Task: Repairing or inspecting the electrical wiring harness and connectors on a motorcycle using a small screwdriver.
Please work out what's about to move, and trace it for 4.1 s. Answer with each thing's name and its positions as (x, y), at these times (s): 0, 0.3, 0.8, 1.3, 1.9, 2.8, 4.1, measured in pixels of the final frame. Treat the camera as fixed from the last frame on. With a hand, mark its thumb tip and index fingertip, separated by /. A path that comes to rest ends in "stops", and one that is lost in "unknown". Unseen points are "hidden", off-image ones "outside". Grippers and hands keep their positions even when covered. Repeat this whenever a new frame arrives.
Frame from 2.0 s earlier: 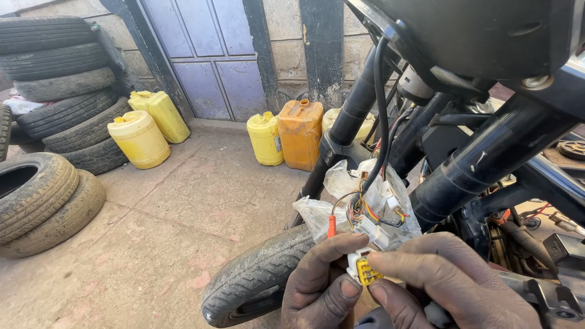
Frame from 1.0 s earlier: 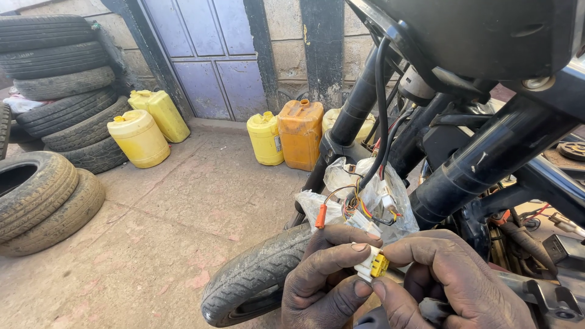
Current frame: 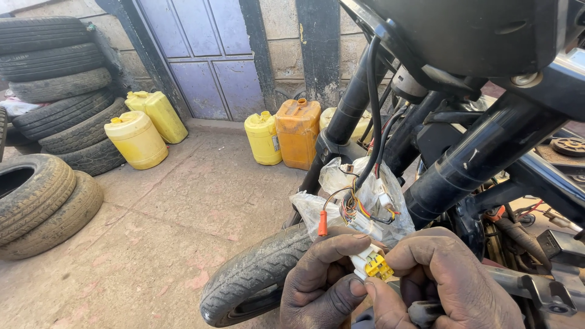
yellow connector insert: (378, 267) (373, 265) (375, 264) (374, 262) (368, 263) (367, 260) (387, 253)
small black-handled screwdriver: (423, 313) (418, 315) (421, 314) (420, 311) (422, 309) (425, 309) (441, 300)
left hand: (360, 289)/(363, 242) (356, 284)/(360, 234) (356, 281)/(363, 233) (354, 282)/(362, 230) (347, 276)/(364, 224) (347, 276)/(365, 225) (362, 280)/(357, 233)
right hand: (369, 282)/(386, 275) (368, 283)/(376, 257) (358, 279)/(374, 256) (367, 276)/(377, 248) (371, 274)/(363, 247) (376, 277)/(364, 240) (391, 277)/(397, 234)

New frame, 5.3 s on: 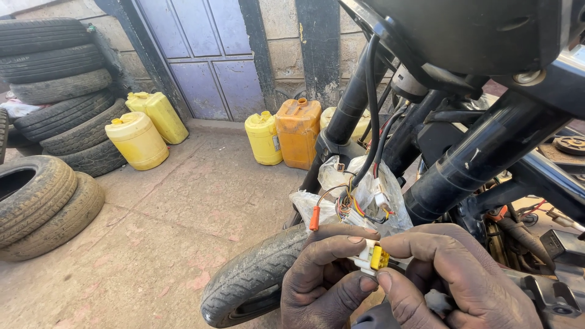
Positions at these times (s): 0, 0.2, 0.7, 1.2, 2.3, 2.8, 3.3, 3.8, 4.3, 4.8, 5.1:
small black-handled screwdriver: (438, 303) (438, 300) (440, 292) (438, 297) (438, 306) (438, 307) (433, 302) (429, 310) (435, 309) stops
right hand: (385, 279)/(383, 245) (385, 275)/(378, 246) (387, 273)/(375, 241) (385, 275)/(378, 244) (386, 273)/(385, 247) (388, 274)/(390, 250) (381, 273)/(381, 246) (366, 276)/(380, 248) (386, 282)/(388, 238) (382, 278)/(381, 238) (382, 276)/(383, 252)

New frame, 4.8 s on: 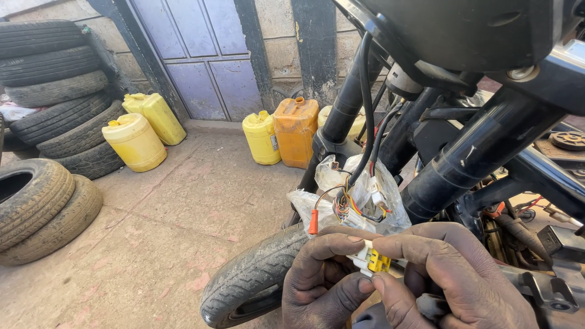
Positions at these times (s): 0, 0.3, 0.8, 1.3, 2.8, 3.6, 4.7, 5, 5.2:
white multi-pin harness connector: (363, 259) (364, 258) (364, 258) (360, 259) (374, 254) (369, 258) (365, 271) (365, 269) (365, 266)
yellow connector insert: (378, 262) (380, 262) (380, 262) (377, 265) (385, 251) (380, 260) (369, 275) (368, 272) (367, 269)
small black-handled screwdriver: (431, 307) (432, 307) (431, 306) (424, 310) (447, 293) (444, 297) (438, 297) (432, 294) (428, 289)
left hand: (369, 283)/(357, 247) (371, 284)/(356, 253) (370, 285)/(357, 252) (369, 285)/(354, 251) (366, 272)/(379, 231) (363, 284)/(366, 225) (343, 285)/(369, 248) (359, 281)/(373, 254) (362, 271)/(376, 255)
right hand: (380, 279)/(377, 238) (380, 276)/(380, 252) (381, 275)/(379, 253) (369, 279)/(372, 252) (399, 268)/(391, 239) (393, 275)/(382, 250) (390, 271)/(383, 256) (384, 268)/(381, 271) (382, 265)/(381, 270)

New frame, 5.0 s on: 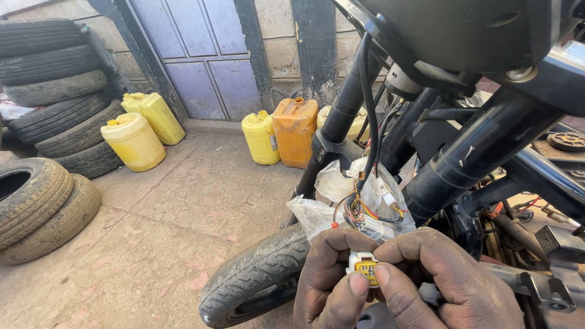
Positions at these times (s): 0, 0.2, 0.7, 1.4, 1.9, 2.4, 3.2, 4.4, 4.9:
white multi-pin harness connector: (364, 270) (364, 267) (364, 264) (364, 256) (362, 258) (354, 257) (349, 258) (343, 260) (331, 251)
yellow connector insert: (367, 272) (366, 270) (366, 265) (365, 258) (364, 260) (355, 258) (350, 259) (343, 262) (340, 257)
small black-handled screwdriver: (431, 294) (426, 290) (421, 286) (431, 287) (426, 285) (421, 286) (415, 290) stops
left hand: (357, 282)/(372, 255) (360, 271)/(375, 255) (363, 273)/(374, 252) (353, 280)/(368, 233) (351, 281)/(368, 235) (343, 277)/(362, 229) (338, 276)/(361, 233) (346, 276)/(364, 242) (339, 251)/(357, 247)
right hand: (382, 269)/(380, 271) (380, 265)/(380, 270) (381, 265)/(377, 263) (383, 266)/(371, 253) (383, 267)/(372, 250) (377, 270)/(369, 253) (375, 277)/(366, 267) (372, 281)/(366, 275) (377, 281)/(367, 276)

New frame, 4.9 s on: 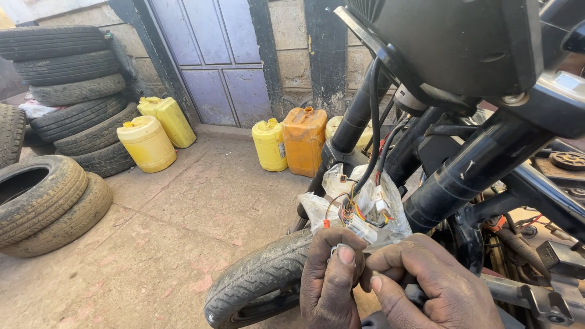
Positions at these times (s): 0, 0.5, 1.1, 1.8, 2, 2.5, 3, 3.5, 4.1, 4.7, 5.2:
small black-handled screwdriver: (415, 294) (441, 311) (444, 301) (441, 292) (439, 299) (435, 297) (433, 301) (428, 305) (416, 308) (417, 309) (419, 303)
left hand: (346, 252)/(362, 250) (369, 266)/(361, 233) (370, 259)/(359, 241) (371, 253)/(360, 242) (371, 253)/(360, 243) (372, 254)/(359, 244) (371, 255)/(362, 247) stops
right hand: (380, 282)/(371, 278) (447, 265)/(411, 277) (395, 278)/(419, 301) (392, 281)/(399, 277) (392, 285)/(399, 284) (389, 288)/(378, 285) (387, 297)/(374, 295) (382, 297)/(370, 292) (376, 301)/(368, 300) (376, 303)/(363, 299) (379, 301)/(366, 292)

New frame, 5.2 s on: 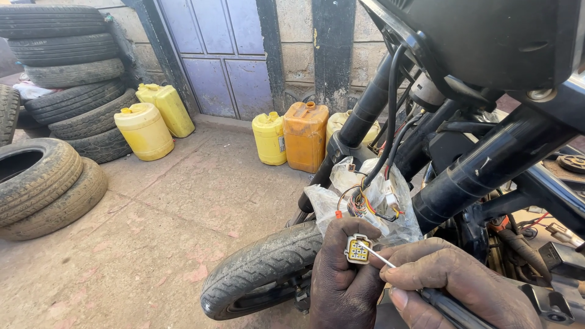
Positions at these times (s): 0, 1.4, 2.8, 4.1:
white multi-pin harness connector: (358, 249) (357, 250) (359, 250) (318, 241)
yellow connector insert: (358, 250) (357, 252) (359, 251) (319, 242)
small black-handled screwdriver: (435, 299) (436, 302) (441, 315) (418, 276)
left hand: (384, 251)/(376, 241) (383, 255)/(375, 243) (386, 251)/(376, 242) (344, 240)/(328, 222)
right hand: (394, 295)/(380, 287) (398, 299)/(387, 300) (398, 307)/(403, 320) (389, 274)/(377, 222)

